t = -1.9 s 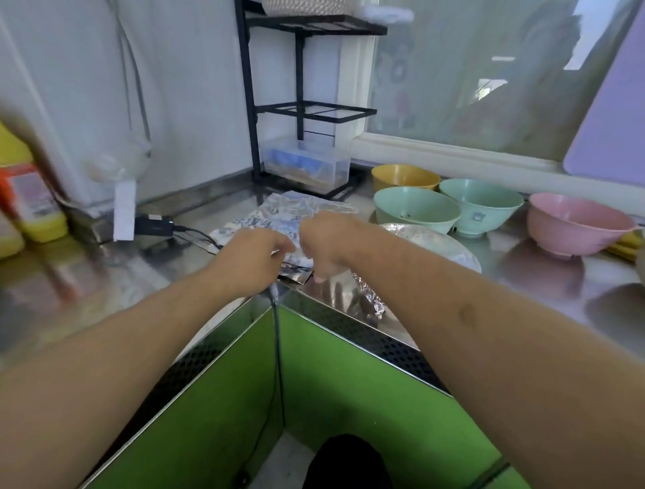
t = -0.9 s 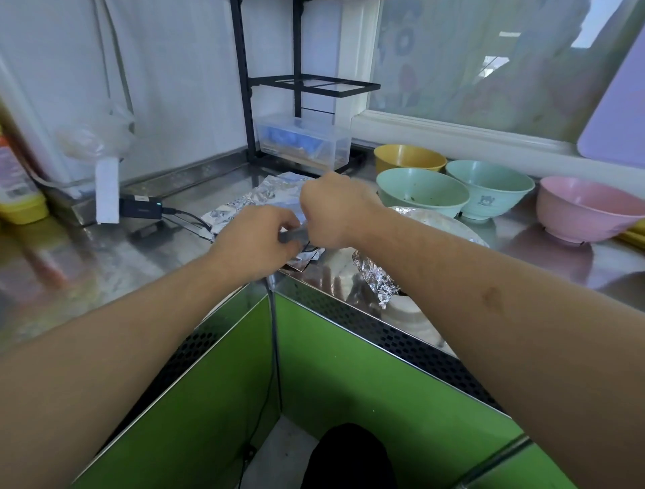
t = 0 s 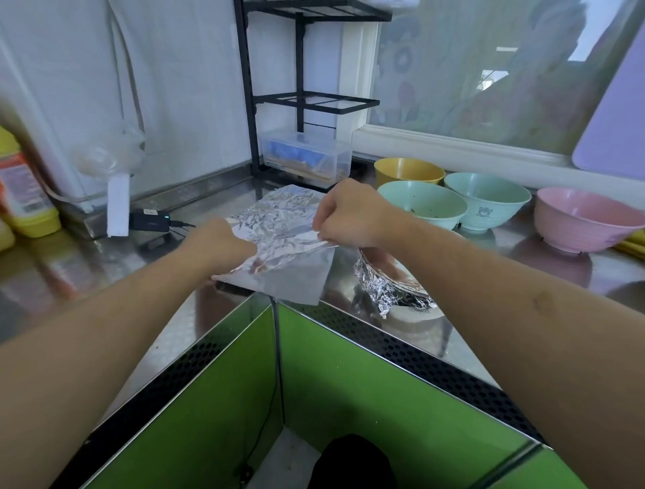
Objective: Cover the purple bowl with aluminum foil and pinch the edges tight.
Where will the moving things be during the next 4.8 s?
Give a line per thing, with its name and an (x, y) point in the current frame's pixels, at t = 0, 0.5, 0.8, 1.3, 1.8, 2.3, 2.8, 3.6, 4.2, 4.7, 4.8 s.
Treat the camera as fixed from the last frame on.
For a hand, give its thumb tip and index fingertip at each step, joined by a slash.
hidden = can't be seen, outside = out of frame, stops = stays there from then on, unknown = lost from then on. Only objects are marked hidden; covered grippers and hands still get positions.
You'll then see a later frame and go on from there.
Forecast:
aluminum foil sheet: (282, 240) (284, 240) (288, 242) (315, 134) outside outside outside outside outside outside outside
left hand: (247, 254)/(228, 251) (239, 241)/(236, 250) (252, 243)/(246, 247) (260, 127)/(262, 135) outside outside outside outside (629, 290)/outside outside outside
right hand: (333, 228)/(327, 234) (335, 226)/(314, 229) (338, 228)/(312, 230) (380, 182)/(369, 149) outside outside outside outside outside outside outside

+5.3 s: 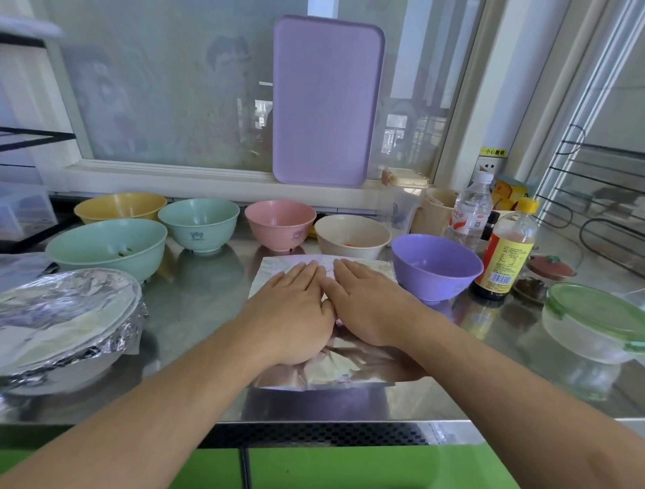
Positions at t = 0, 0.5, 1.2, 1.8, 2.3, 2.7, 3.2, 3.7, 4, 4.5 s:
left hand: (330, 297)/(326, 266) (327, 294)/(321, 265) (337, 333)/(306, 267) (329, 296)/(322, 269) (317, 294)/(305, 314) (328, 294)/(315, 269) (361, 344)/(302, 259) (358, 369)/(305, 259) (357, 373)/(309, 261) (337, 289)/(313, 309)
right hand: (328, 290)/(326, 271) (351, 309)/(351, 307) (321, 286)/(332, 270) (334, 297)/(345, 279) (354, 284)/(359, 299) (330, 285)/(330, 277) (350, 296)/(362, 308) (309, 310)/(329, 264) (322, 329)/(351, 268) (323, 336)/(349, 272)

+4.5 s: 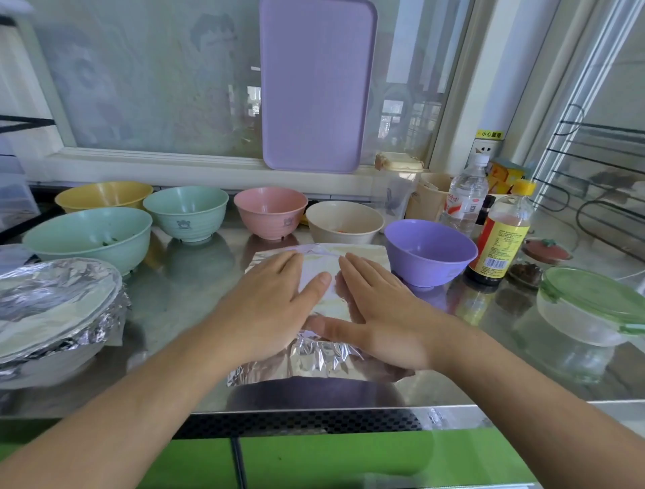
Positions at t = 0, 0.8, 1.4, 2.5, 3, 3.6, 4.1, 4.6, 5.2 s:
aluminum foil sheet: (322, 303) (322, 305) (319, 299) (324, 282) (318, 292) (307, 291) (312, 285) (317, 286) (321, 285)
left hand: (326, 274)/(302, 296) (334, 357)/(300, 244) (321, 338)/(319, 279) (321, 346)/(318, 291) (323, 322)/(298, 245) (290, 323)/(280, 246) (311, 330)/(313, 269) (315, 324)/(319, 267) (322, 327)/(330, 269)
right hand: (310, 323)/(339, 258) (325, 345)/(356, 250) (342, 334)/(323, 294) (339, 336)/(330, 297) (337, 289)/(335, 245) (313, 305)/(341, 259) (318, 320)/(318, 264) (322, 321)/(323, 260) (337, 314)/(329, 271)

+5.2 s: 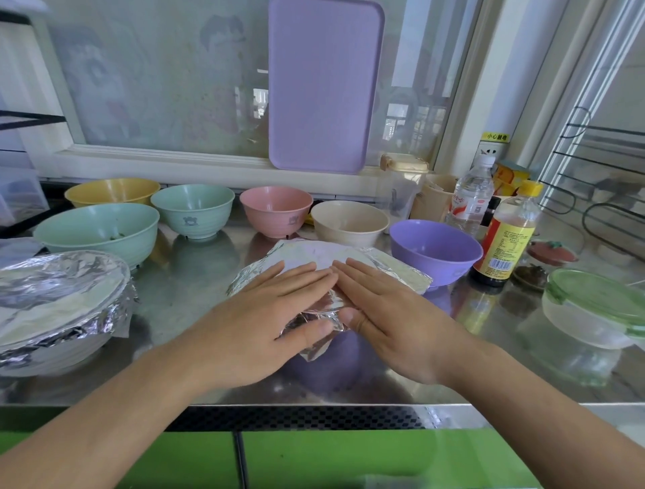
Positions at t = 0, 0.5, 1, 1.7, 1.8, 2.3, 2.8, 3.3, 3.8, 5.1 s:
aluminum foil sheet: (326, 280) (326, 275) (327, 271) (331, 273) (330, 272) (331, 273) (317, 273) (308, 272) (298, 281) (296, 281)
left hand: (328, 321)/(336, 265) (319, 313)/(328, 272) (327, 306)/(339, 267) (325, 297)/(343, 270) (335, 295)/(346, 263) (325, 299)/(337, 274) (314, 293)/(326, 274) (307, 294)/(325, 273) (297, 309)/(314, 287) (294, 316)/(311, 280)
right hand: (342, 310)/(334, 267) (353, 308)/(341, 270) (359, 289)/(342, 259) (358, 298)/(344, 266) (349, 297)/(336, 263) (358, 289)/(345, 258) (344, 284)/(333, 248) (333, 256)/(334, 256) (330, 300)/(342, 288) (323, 311)/(330, 250)

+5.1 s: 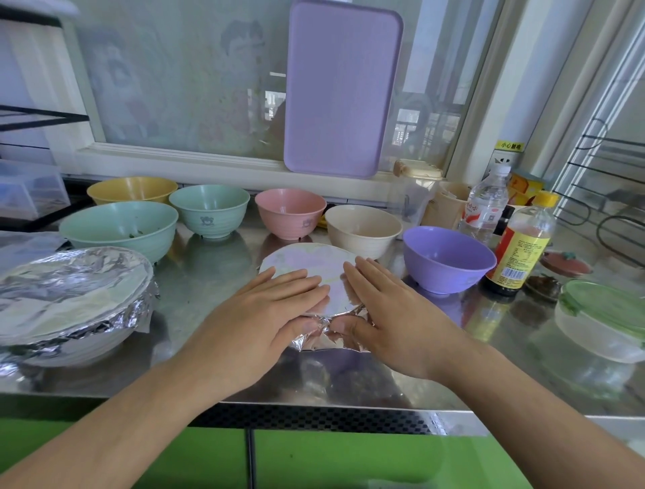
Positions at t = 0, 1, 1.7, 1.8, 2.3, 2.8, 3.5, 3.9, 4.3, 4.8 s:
left hand: (313, 317)/(329, 283) (316, 314)/(330, 280) (315, 309)/(331, 284) (310, 306)/(325, 279) (315, 300)/(329, 277) (319, 306)/(326, 277) (321, 317)/(293, 242) (326, 314)/(278, 239) (326, 328)/(278, 237) (326, 326)/(279, 241)
right hand: (339, 314)/(347, 254) (353, 312)/(361, 283) (339, 305)/(356, 252) (340, 307)/(354, 254) (345, 304)/(339, 270) (344, 302)/(339, 270) (349, 295)/(353, 250) (330, 307)/(346, 254) (332, 308)/(342, 283) (332, 313)/(339, 285)

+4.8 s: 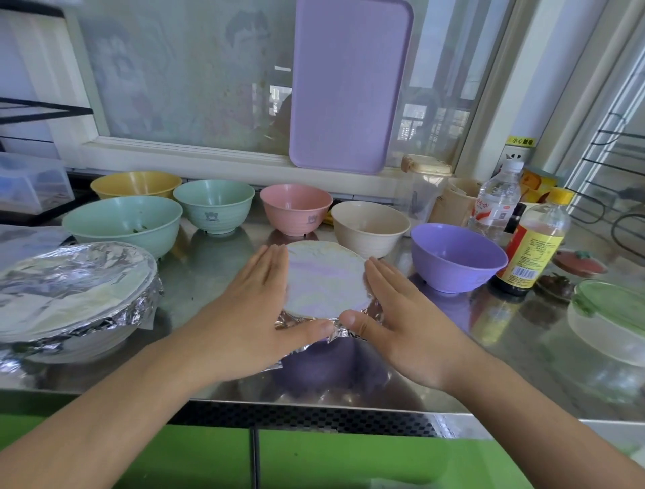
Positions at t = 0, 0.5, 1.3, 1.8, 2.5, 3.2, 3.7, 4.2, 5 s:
aluminum foil sheet: (322, 283) (320, 282) (319, 280) (318, 280) (315, 278) (309, 278) (309, 274) (310, 273) (318, 274)
purple bowl: (322, 321) (320, 319) (319, 317) (321, 317) (318, 314) (311, 315) (310, 313) (310, 313) (318, 308)
left hand: (334, 326)/(285, 237) (327, 324)/(291, 248) (300, 320)/(286, 247) (330, 317)/(293, 243) (348, 315)/(271, 238) (311, 306)/(320, 260) (303, 308)/(317, 281) (307, 309)/(318, 281) (296, 303)/(310, 282)
right hand: (340, 313)/(347, 284) (334, 321)/(357, 269) (361, 304)/(362, 287) (346, 312)/(366, 303) (341, 319)/(357, 282) (347, 300)/(337, 284) (334, 306)/(333, 290) (326, 298)/(335, 298) (341, 302)/(337, 295)

